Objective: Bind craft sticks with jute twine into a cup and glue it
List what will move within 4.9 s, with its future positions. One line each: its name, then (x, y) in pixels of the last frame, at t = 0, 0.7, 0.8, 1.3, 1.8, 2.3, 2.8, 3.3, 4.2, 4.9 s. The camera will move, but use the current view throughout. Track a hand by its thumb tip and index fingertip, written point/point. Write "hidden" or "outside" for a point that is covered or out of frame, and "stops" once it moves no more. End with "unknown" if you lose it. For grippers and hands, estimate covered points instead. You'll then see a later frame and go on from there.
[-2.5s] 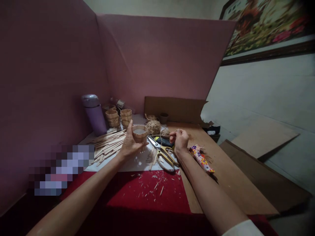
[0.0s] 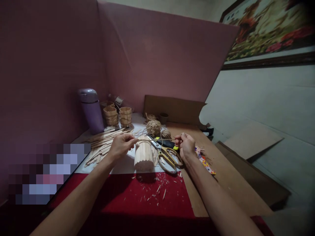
craft stick cup with twine band: (144, 155) (144, 155) (144, 155) (144, 155) (144, 155) (143, 149) (142, 141) (146, 143) (147, 146) (147, 146)
length of jute twine: (155, 140) (155, 138) (156, 138) (154, 135) (142, 139) (148, 141) (147, 142) (146, 149) stops
left hand: (139, 139)/(136, 143) (137, 137)/(134, 143) (138, 137)/(134, 143) (136, 135)/(133, 142) (141, 136)/(137, 145) (147, 146)/(144, 146) (143, 139)/(146, 138) (142, 137)/(149, 137) (150, 149)/(151, 138) (149, 145)/(151, 139)
right hand: (181, 130)/(181, 136) (182, 132)/(182, 137) (183, 133)/(182, 137) (183, 132)/(182, 134) (146, 141)/(144, 140) (152, 144)/(152, 148) (152, 145)/(151, 148) (151, 149)/(152, 154) (153, 151)/(155, 155) (151, 151)/(151, 151)

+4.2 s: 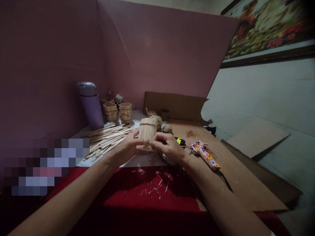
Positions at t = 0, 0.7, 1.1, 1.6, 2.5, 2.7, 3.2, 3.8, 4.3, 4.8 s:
craft stick cup with twine band: (147, 134) (147, 134) (146, 129) (146, 128) stops
length of jute twine: (149, 143) (149, 141) (148, 136) (147, 136) stops
left hand: (150, 139)/(152, 130) (149, 136)/(152, 131) (146, 134)/(150, 128) (141, 133)/(148, 124) (144, 131)/(150, 128) (144, 131)/(149, 129) (140, 130)/(149, 128) (142, 133)/(148, 127) (144, 132)/(148, 127) (139, 132)/(147, 128)
right hand: (153, 143)/(155, 147) (151, 142)/(152, 143) (153, 137)/(155, 139) (153, 136)/(155, 138) (155, 137)/(150, 132) (157, 140)/(146, 133) (157, 140)/(146, 133) (157, 140)/(146, 134) (154, 137)/(149, 131) (153, 134)/(156, 138)

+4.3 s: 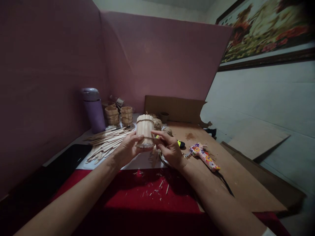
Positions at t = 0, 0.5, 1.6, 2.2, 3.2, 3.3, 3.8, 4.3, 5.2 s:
left hand: (145, 136)/(149, 130) (140, 135)/(148, 131) (142, 134)/(149, 130) (141, 133)/(149, 131) (142, 137)/(149, 126) (141, 137)/(149, 127) (140, 135)/(148, 128) (135, 134)/(147, 130) (135, 132)/(148, 128)
right hand: (155, 140)/(150, 134) (154, 137)/(157, 141) (156, 136)/(158, 136) (156, 135)/(156, 134) (157, 138)/(156, 132) (157, 137)/(157, 132) (157, 136)/(157, 133) (157, 135)/(159, 137) (154, 138)/(158, 142)

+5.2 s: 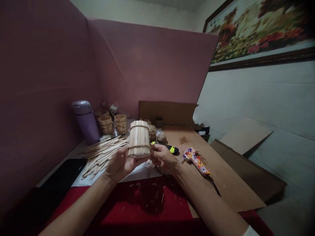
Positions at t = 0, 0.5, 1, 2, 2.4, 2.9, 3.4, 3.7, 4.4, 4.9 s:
craft stick cup with twine band: (139, 139) (139, 139) (138, 137) (148, 141) (148, 144) (153, 140) (148, 198) (148, 198) (149, 193) (150, 190)
length of jute twine: (140, 146) (140, 145) (145, 149) (140, 149) (138, 149) (139, 143) (145, 156) (147, 160) (141, 162) (138, 153)
left hand: (129, 146)/(142, 141) (130, 146)/(143, 139) (141, 149)/(137, 137) (139, 150)/(140, 136) (138, 149)/(143, 151) (134, 144)/(130, 153) (144, 150)/(143, 160) (145, 154)/(146, 159) unknown
right hand: (149, 152)/(152, 153) (147, 151)/(150, 153) (148, 150)/(146, 138) (149, 159)/(147, 141) (153, 160)/(147, 146) (160, 153)/(153, 144) (146, 154)/(144, 153) (146, 157)/(143, 157) (146, 150)/(146, 152) (150, 144)/(148, 148)

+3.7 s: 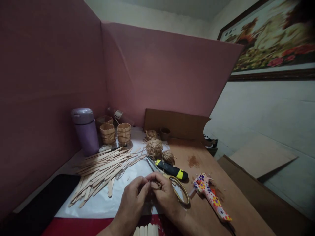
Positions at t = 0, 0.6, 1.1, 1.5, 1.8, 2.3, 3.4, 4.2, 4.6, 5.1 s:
craft stick cup with twine band: (147, 231) (149, 231) (152, 232) (142, 151) (138, 153) (145, 159) (133, 150) (127, 146) (132, 149) (117, 144)
length of jute twine: (151, 185) (144, 189) (141, 175) (154, 177) (154, 174) (163, 171) (191, 146) (166, 159) (164, 162) (164, 162)
right hand: (150, 183)/(146, 182) (151, 175)/(150, 176) (156, 168)/(154, 171) (160, 166)/(159, 162) (162, 164)/(161, 165) (166, 166)/(159, 167) (183, 145)/(180, 156) (172, 157)/(172, 160) (206, 188)/(212, 185) (173, 169)/(171, 171)

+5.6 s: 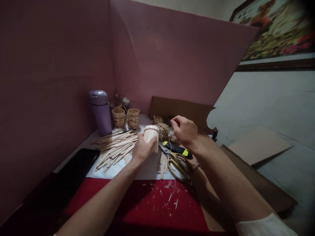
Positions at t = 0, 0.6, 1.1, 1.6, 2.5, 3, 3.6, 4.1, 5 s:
craft stick cup with twine band: (151, 138) (146, 147) (153, 143) (149, 144) (147, 146) (150, 145) (155, 132) (158, 133) (158, 133)
black pen: hidden (122, 132) (129, 120) (159, 142) (176, 144) (172, 148) (184, 147) (185, 149) (183, 151)
left hand: (156, 136)/(147, 134) (154, 149)/(153, 145) (155, 144)/(149, 140) (147, 127)/(149, 128) (142, 136)/(140, 141) (155, 139)/(148, 144) (154, 133)/(157, 132) (159, 138)/(162, 136) (160, 139)/(159, 134)
right hand: (169, 122)/(169, 125) (125, 131)/(123, 133) (136, 120)/(135, 121) (156, 141)/(154, 142) (171, 143)/(167, 136) (165, 143)/(161, 141) (177, 147)/(171, 139) (176, 147)/(175, 146) (171, 148)/(172, 148)

